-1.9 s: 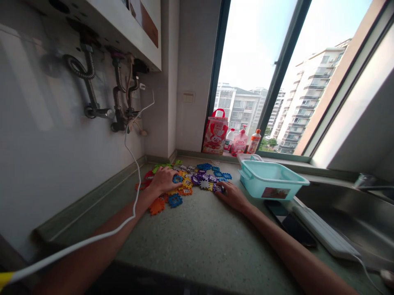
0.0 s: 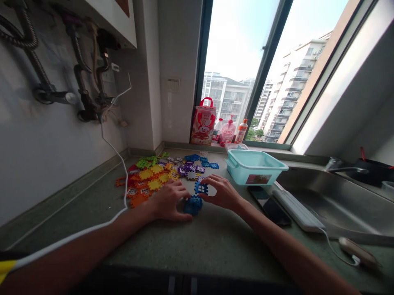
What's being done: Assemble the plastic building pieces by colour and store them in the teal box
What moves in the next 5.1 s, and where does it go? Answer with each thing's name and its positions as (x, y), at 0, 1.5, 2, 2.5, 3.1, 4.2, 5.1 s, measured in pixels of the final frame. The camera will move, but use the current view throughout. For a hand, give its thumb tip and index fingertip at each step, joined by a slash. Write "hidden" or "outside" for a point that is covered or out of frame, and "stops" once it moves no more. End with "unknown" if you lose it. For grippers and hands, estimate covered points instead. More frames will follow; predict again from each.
blue window building piece: (201, 188) (196, 204) (196, 204) (196, 204) hidden hidden hidden
blue square building piece: (214, 166) (216, 174) (221, 181) (197, 197) (195, 200) stops
left hand: (191, 220)/(189, 202) (192, 196)/(196, 186) (210, 177)/(207, 171) (194, 178)/(195, 174) (191, 174)/(191, 171) (206, 182)/(212, 177) (191, 191)/(195, 183)
right hand: (200, 193)/(201, 185) (215, 179)/(216, 179) (217, 182)/(212, 176) (199, 202)/(200, 191) (208, 184)/(205, 180) (212, 191)/(213, 182) (217, 184)/(215, 177)

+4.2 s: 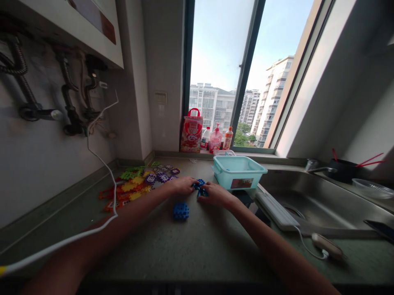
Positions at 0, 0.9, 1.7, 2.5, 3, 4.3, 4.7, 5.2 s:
blue lattice building piece: hidden (176, 193) (180, 189) (180, 178) (183, 190) stops
blue grid building piece: (202, 190) (199, 188) (197, 192) (194, 196) (200, 194) (199, 197) (198, 193) (201, 192)
left hand: (193, 191)/(200, 185) (177, 200)/(182, 192) (181, 192)/(184, 188) (178, 178)/(180, 179) (181, 186)/(182, 184) (182, 196)/(186, 191) (181, 195)/(183, 188) (183, 195)/(186, 191)
right hand: (198, 200)/(201, 191) (203, 192)/(201, 186) (195, 199)/(195, 191) (196, 197)/(194, 194) (200, 185)/(198, 187) (201, 206)/(193, 197) (200, 200)/(198, 193) (204, 201)/(201, 192)

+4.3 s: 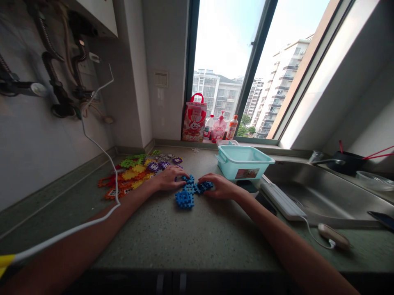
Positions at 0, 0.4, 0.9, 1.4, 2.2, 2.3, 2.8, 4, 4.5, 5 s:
light blue lattice building piece: (190, 189) (190, 189) (190, 189) (189, 190) (183, 194) (183, 194) (184, 197) (186, 198) hidden hidden
blue lattice building piece: (189, 179) (188, 179) (189, 179) (187, 177) (183, 178) (183, 177) (183, 178) (184, 178) (187, 193) (187, 196)
left hand: (186, 184)/(190, 179) (185, 184)/(186, 176) (187, 183)/(190, 179) (185, 182)/(186, 175) (183, 183)/(182, 175) (183, 183)/(182, 175) (183, 183)/(182, 176) (183, 183)/(181, 175) (182, 203)/(184, 191) (183, 206)/(184, 194)
right hand: (205, 194)/(198, 186) (205, 188)/(202, 181) (208, 189)/(206, 180) (198, 192)/(193, 187) (189, 199)/(182, 192) (187, 201)/(182, 195) (187, 204)/(182, 195) (209, 183)/(204, 174) (208, 182)/(205, 177) (207, 183)/(204, 179)

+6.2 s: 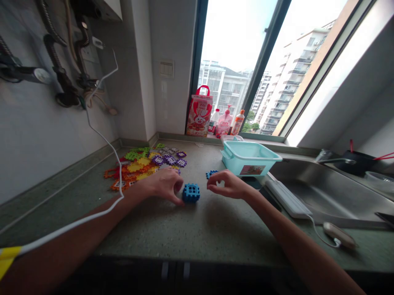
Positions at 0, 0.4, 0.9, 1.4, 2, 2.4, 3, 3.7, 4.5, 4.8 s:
dark blue building piece: (212, 175) (212, 175) (212, 175) (214, 176) (213, 174) (212, 174) (215, 175) (212, 173) (190, 187) hidden
left hand: (182, 205)/(177, 194) (178, 203)/(176, 203) (178, 204)/(176, 202) (178, 203)/(173, 201) (178, 203)/(173, 201) (177, 203)/(174, 201) (178, 203)/(173, 200) (175, 209)/(171, 200) (176, 210)/(170, 198) (174, 211)/(163, 196)
right hand: (208, 189)/(207, 192) (204, 199)/(206, 205) (204, 199)/(207, 205) (222, 181)/(214, 171) (214, 174)/(208, 164) (214, 174)/(210, 170) (221, 177)/(215, 173) (213, 180)/(212, 174) (197, 196)/(193, 176) (192, 207)/(175, 182)

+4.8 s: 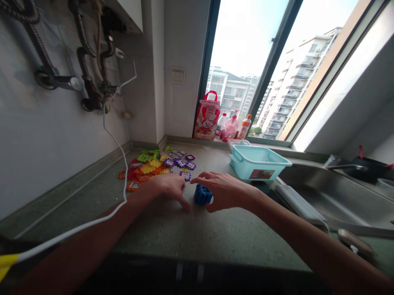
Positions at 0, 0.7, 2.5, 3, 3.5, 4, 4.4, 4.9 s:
stack of blue building pieces: (203, 194) (201, 194) hidden hidden (257, 160) stops
purple and white square piece: (185, 175) (185, 175) (185, 175) (185, 175) (187, 180) (197, 185) (201, 187) (208, 178)
purple and white square piece: hidden hidden hidden hidden hidden hidden (172, 157) (198, 189)
left hand: (189, 212)/(177, 197) (183, 212)/(175, 197) (184, 214)/(174, 198) (188, 197)/(181, 189) (189, 185)/(189, 177) (170, 166)/(173, 161) (176, 157)/(177, 157) (196, 177)/(196, 179)
right hand: (207, 208)/(190, 184) (205, 205)/(194, 193) unknown

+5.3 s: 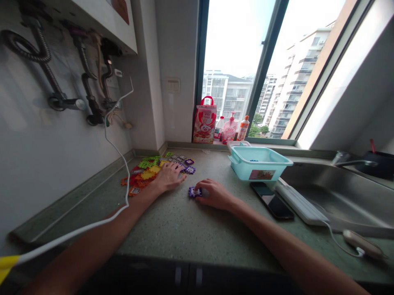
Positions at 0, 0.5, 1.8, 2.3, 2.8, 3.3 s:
purple and white square piece: (195, 192) (208, 186) (191, 189) stops
purple and white square piece: (193, 195) (206, 190) hidden hidden hidden hidden
purple and white toothed piece: (190, 170) (190, 170) (197, 169) (207, 181) (209, 183) (204, 184)
purple and white toothed piece: hidden hidden hidden (186, 169) (193, 176) (194, 184)
left hand: (186, 175)/(184, 169) (187, 172)/(185, 165) (194, 192)/(189, 183) (185, 171)/(184, 167) (193, 174)/(193, 178) (192, 171)/(193, 174)
right hand: (198, 199)/(195, 192) (210, 193)/(206, 185) (196, 172)/(196, 168) (207, 186)/(204, 179) (205, 188)/(199, 174) (198, 192)/(195, 179)

